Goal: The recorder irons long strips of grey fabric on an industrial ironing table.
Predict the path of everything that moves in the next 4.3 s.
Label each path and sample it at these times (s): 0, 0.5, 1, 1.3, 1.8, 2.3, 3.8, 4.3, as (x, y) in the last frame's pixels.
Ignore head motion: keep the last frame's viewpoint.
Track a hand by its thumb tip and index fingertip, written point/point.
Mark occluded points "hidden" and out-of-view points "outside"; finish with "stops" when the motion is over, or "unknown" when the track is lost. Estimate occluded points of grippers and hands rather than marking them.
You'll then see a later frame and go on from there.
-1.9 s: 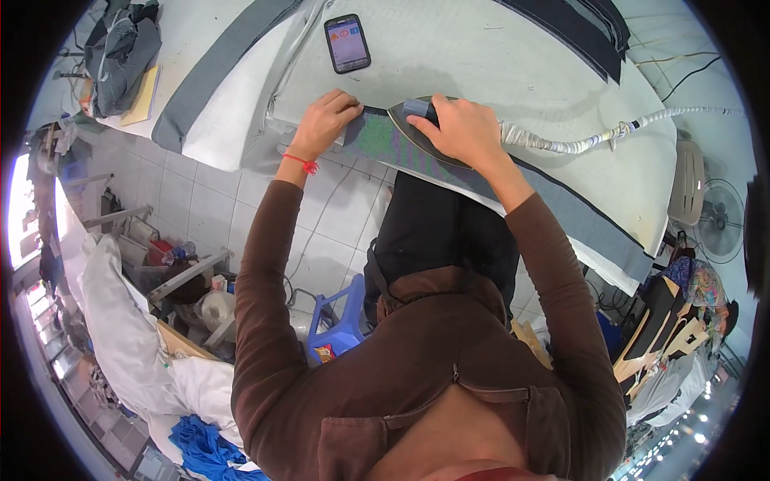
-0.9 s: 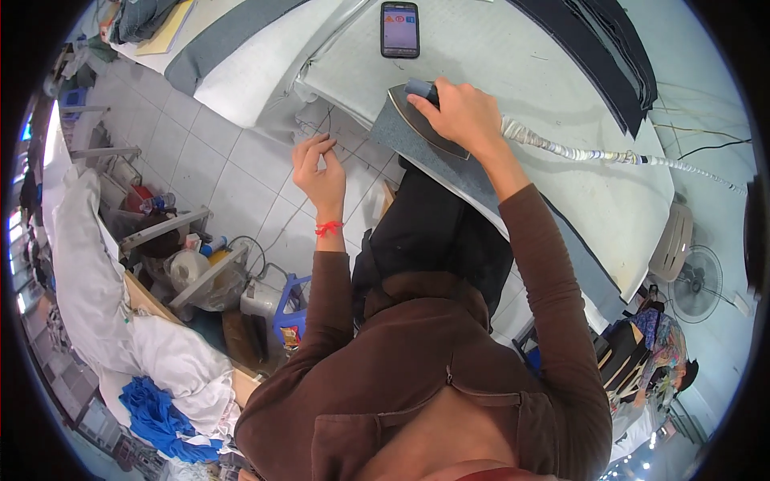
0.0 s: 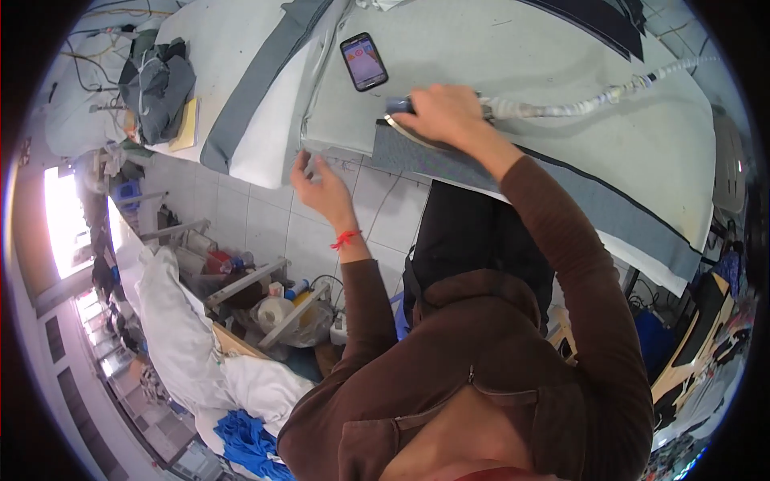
steam iron with hose: (427, 123) (610, 105) stops
long grey fabric strip with dark reverse: (493, 172) (493, 172) (563, 188) (559, 185) (542, 180) (477, 156) (448, 159) (447, 155)
left hand: (318, 158)/(304, 152) (357, 130)/(349, 129) (350, 112)/(340, 114) (265, 81)/(263, 80) (274, 106)/(280, 96) (259, 121)/(257, 120) (530, 171)/(528, 157) (526, 164)/(532, 146)
right hand: (395, 120)/(424, 109) (626, 91)/(638, 82) (605, 363)/(600, 359) (628, 330)/(623, 323) (679, 266)/(679, 270) (683, 232)/(682, 241) (540, 155)/(540, 142) (542, 151)/(545, 142)

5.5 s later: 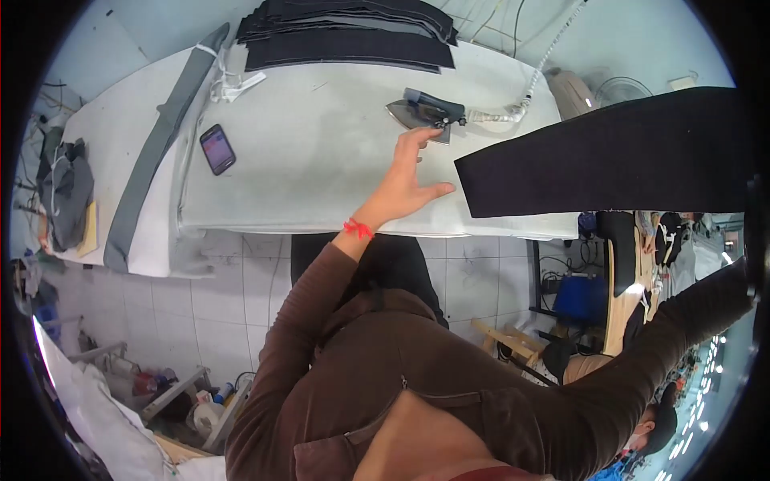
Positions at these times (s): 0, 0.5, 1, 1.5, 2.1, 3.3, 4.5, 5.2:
long grey fabric strip with dark reverse: hidden hidden (467, 57) (367, 39) (363, 55) (336, 44) stops
left hand: (452, 192)/(446, 147) (482, 256)/(493, 238) (306, 86)/(302, 76) (255, 41)/(251, 34) (271, 50)/(259, 58) (148, 125)/(140, 123) (168, 145)/(165, 149) (155, 151)/(144, 154)

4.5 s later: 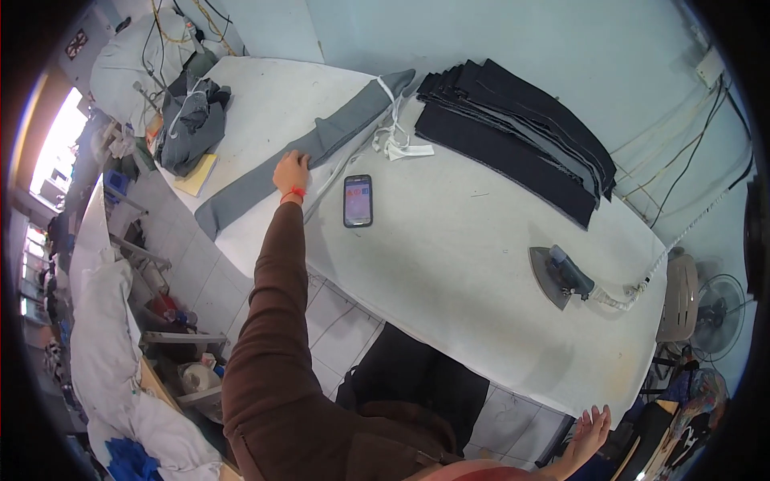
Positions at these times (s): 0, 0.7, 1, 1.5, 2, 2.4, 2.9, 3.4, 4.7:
long grey fabric strip with dark reverse: (307, 149) (307, 149) (301, 149) (306, 147) (298, 147) (296, 149) (290, 127) (315, 205) (473, 392)
left hand: (307, 156)/(302, 157) (292, 151)/(280, 147) (291, 158)/(288, 159) (295, 156)/(291, 160) (294, 154)/(266, 151) (284, 157)/(276, 151) (249, 143)/(245, 157) (260, 279)/(269, 288) (478, 396)/(516, 358)
right hand: (606, 413)/(608, 405) (591, 409)/(587, 400) (598, 408)/(594, 399) (597, 404)/(592, 395) (562, 393)/(558, 387) (446, 352)/(462, 316) (442, 351)/(463, 313) (443, 345)/(464, 310) (542, 387)/(565, 316)

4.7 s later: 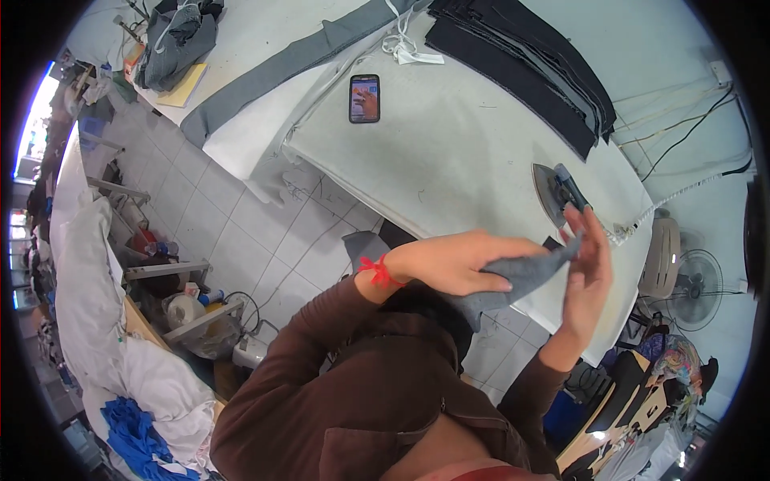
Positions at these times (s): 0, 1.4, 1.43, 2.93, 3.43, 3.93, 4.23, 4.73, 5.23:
long grey fabric strip with dark reverse: (493, 289) (430, 203) (430, 193) (469, 233) (455, 226) (451, 227) (456, 229) (459, 230) (450, 225)
left hand: (505, 286)/(541, 248) (195, 79)/(164, 81) (198, 61)/(166, 63) (473, 218)/(477, 189) (537, 268)/(542, 258) (552, 271)/(554, 265) (556, 273)/(560, 274) (552, 285)/(556, 280) (556, 295)/(566, 282)
right hand: (569, 277)/(581, 218) (656, 332)/(656, 330) (645, 319)/(645, 317) (560, 300)/(576, 291) (572, 284)/(576, 277) (572, 283)/(575, 278) (572, 286)/(573, 280) (566, 298)/(570, 282) (559, 301)/(569, 284)

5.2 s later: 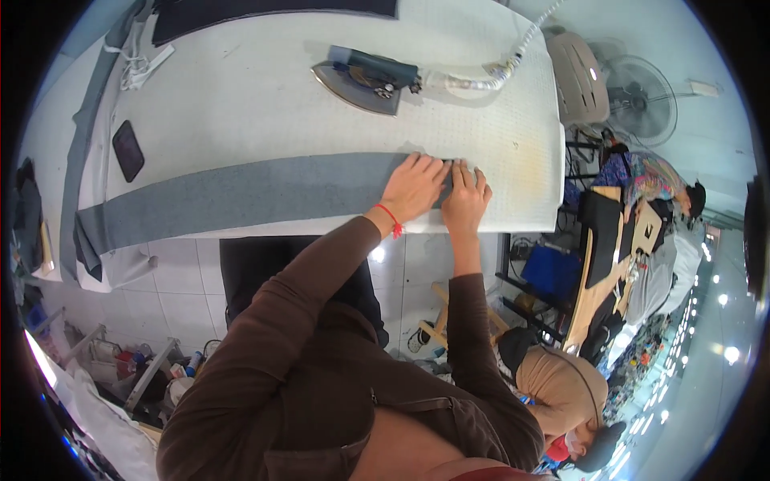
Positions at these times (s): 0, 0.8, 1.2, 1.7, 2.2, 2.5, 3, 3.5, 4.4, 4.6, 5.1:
steam iron with hose: (366, 81) (358, 83) (465, 70) (508, 181) (471, 169) (467, 167) (454, 169) (441, 169) (473, 173) (468, 172) (450, 171)
long grey fabric strip with dark reverse: (274, 190) (237, 199) (244, 196) (270, 189) (275, 190) (284, 187) (264, 184) (248, 187) (256, 190) (262, 191) (265, 190)
left hand: (442, 186)/(446, 164) (451, 186)/(448, 164) (446, 188)/(442, 169) (440, 183)/(447, 162) (435, 185)/(442, 169) (414, 160)/(416, 154) (372, 166)/(385, 158) (348, 168)/(359, 161) (368, 171)/(384, 162) (381, 173)/(394, 164) (380, 171)/(393, 157)
right hand: (455, 187)/(456, 163) (355, 70)/(382, 71) (482, 48)/(485, 73) (518, 164)/(523, 187) (475, 151)/(487, 169) (468, 150)/(480, 167) (455, 150)/(471, 165) (441, 150)/(459, 164) (476, 154)/(488, 170) (472, 155)/(485, 172) (451, 153)/(468, 169)

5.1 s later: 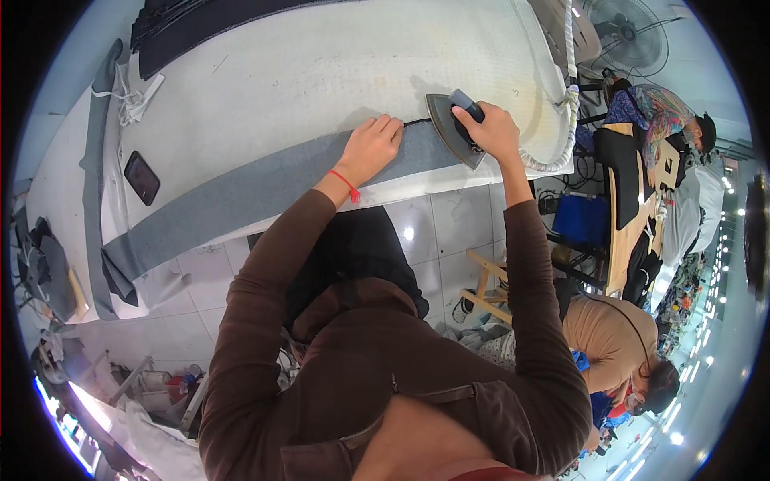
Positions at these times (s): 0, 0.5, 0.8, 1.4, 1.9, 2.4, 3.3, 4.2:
steam iron with hose: (457, 126) (444, 127) (440, 128) (409, 133) (386, 136) (417, 119) (508, 94) (508, 94)
long grey fabric strip with dark reverse: (283, 180) (279, 180) (276, 180) (260, 187) (249, 192) (249, 195) (264, 188) (282, 180)
left hand: (390, 140)/(399, 125) (385, 141)/(394, 131) (380, 141)/(388, 132) (343, 147)/(353, 139) (315, 153)/(324, 144) (302, 154)/(312, 146) (324, 144)/(321, 137) (409, 133)/(414, 125)
right hand: (455, 109)/(475, 122) (438, 111)/(460, 123) (432, 109)/(456, 123) (401, 113)/(428, 124) (379, 116)/(408, 127) (414, 99)/(441, 111) (484, 108)/(488, 104) (432, 131)/(426, 121)

